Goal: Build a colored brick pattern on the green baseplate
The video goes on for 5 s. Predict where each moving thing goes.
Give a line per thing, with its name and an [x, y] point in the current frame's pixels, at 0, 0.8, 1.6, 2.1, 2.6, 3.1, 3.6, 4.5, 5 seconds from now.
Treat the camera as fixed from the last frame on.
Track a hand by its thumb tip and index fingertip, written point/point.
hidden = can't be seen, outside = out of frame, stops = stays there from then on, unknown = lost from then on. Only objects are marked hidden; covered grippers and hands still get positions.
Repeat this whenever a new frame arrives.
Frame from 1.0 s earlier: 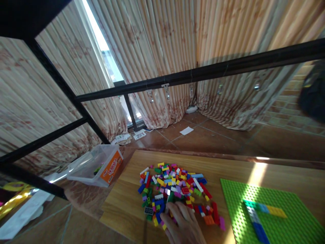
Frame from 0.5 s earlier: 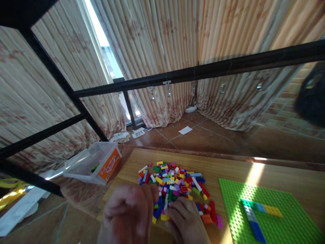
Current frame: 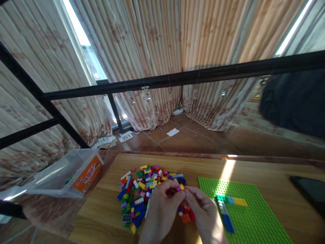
narrow yellow brick: [182, 187] [195, 202] [191, 200] [191, 196] [186, 203] [174, 203] [174, 203] [174, 203] hidden
small pink brick: [178, 188] [187, 196] hidden hidden hidden hidden hidden hidden hidden
left hand: [184, 192]/[186, 194] [193, 200]/[191, 200] [177, 191]/[181, 198] [194, 202]/[199, 215] [176, 201]/[178, 201] [153, 207]/[156, 203] [141, 211]/[144, 207] [173, 188]/[172, 190] [181, 191]/[182, 191]
right hand: [185, 193]/[182, 190] [192, 194]/[188, 193] [189, 191]/[188, 190] [192, 195]/[191, 192] [186, 198]/[185, 195] [184, 199]/[183, 194] [183, 201]/[177, 200] [183, 204]/[181, 192] [186, 199]/[181, 193]

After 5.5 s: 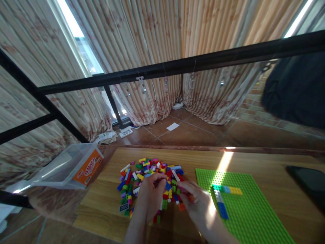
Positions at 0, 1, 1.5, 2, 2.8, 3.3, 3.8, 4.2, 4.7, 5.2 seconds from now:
dark blue brick: hidden [182, 189] [180, 188] [181, 193] [200, 185] [214, 207] [192, 185] [182, 175] [184, 176] hidden
left hand: [165, 180]/[167, 178] [138, 213]/[140, 208] [155, 196]/[156, 192] [171, 197]/[172, 186] [123, 212]/[125, 208] [208, 197]/[208, 191] [181, 180]/[177, 166] [167, 188]/[173, 181] [137, 174]/[140, 169] [135, 182]/[141, 175]
right hand: [184, 194]/[175, 185] [179, 194]/[178, 185] [178, 192]/[178, 181] [180, 191]/[178, 186] [201, 179]/[194, 177] [200, 185]/[193, 185] [189, 171]/[182, 169] [185, 178]/[178, 174] [185, 178]/[182, 176] [182, 180]/[179, 177]

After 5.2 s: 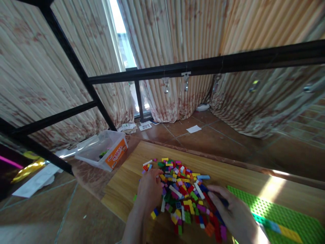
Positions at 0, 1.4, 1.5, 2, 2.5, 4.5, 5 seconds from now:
long white brick: hidden [190, 185] [196, 189] [202, 191] [200, 200] hidden hidden
yellow rectangular brick: hidden [166, 159] [166, 159] [166, 159] [166, 159] [162, 151] [163, 155]
left hand: [158, 179]/[164, 173] [182, 182]/[182, 194] [188, 184]/[188, 197] [191, 187]/[193, 191] [193, 192]/[193, 202] [161, 156]/[162, 154] [162, 157]/[162, 157]
right hand: [211, 193]/[206, 188] [200, 195]/[196, 185] [199, 194]/[194, 188] [199, 197]/[195, 202] [201, 196]/[196, 193] unknown

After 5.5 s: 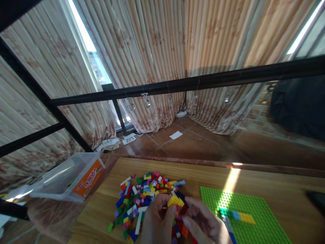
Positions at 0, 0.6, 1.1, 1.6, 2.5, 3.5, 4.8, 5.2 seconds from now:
yellow rectangular brick: [179, 202] [180, 203] [172, 202] [198, 217] outside outside outside outside
yellow rectangular brick: [172, 201] [175, 202] [168, 196] [194, 209] [235, 242] [227, 237] [244, 234] [186, 187]
left hand: [175, 205]/[174, 206] [180, 206]/[177, 205] [171, 200]/[165, 198] [198, 214]/[195, 212] [227, 230]/outside [233, 239]/[227, 242] [236, 221]/[232, 228] [182, 187]/[177, 181]
right hand: [187, 219]/[184, 202] [183, 207]/[177, 199] [180, 214]/[174, 203] [202, 227]/[195, 211] outside outside [279, 228]/[269, 232] [252, 236]/[240, 232]

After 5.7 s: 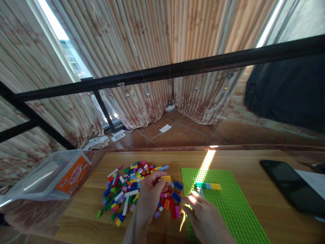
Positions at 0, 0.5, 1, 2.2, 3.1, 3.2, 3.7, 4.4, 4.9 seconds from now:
yellow rectangular brick: [166, 179] [184, 190] [223, 193] [225, 209] [224, 210] [224, 210] [224, 211] [169, 191] [165, 195]
left hand: [166, 180]/[167, 175] [184, 189]/[186, 185] [202, 192]/[204, 194] [213, 216]/[220, 204] [216, 213]/[223, 210] [217, 213]/[224, 211] [217, 216]/[225, 214] [166, 194]/[171, 190] [161, 199]/[167, 187]
right hand: [187, 206]/[182, 204] [190, 198]/[185, 185] [225, 195]/[219, 194] [236, 215]/[226, 209] [231, 213]/[225, 215] [231, 212]/[225, 215] [231, 212]/[226, 215] [191, 194]/[181, 191] [184, 185]/[178, 184]

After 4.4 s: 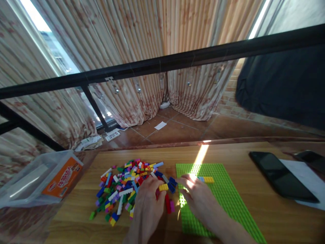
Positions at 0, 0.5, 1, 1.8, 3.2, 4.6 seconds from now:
dark blue brick: [173, 182] [174, 178] [219, 199] [218, 201] [218, 203] [219, 203]
left hand: [161, 191]/[165, 186] [156, 195]/[162, 184] [192, 203]/[198, 192] [206, 204]/[214, 203] [213, 203]/[216, 209] [166, 168]/[166, 165]
right hand: [185, 189]/[176, 186] [179, 180]/[172, 179] [218, 193]/[221, 205] [221, 202]/[215, 201] [220, 204]/[215, 209] [224, 177]/[219, 178]

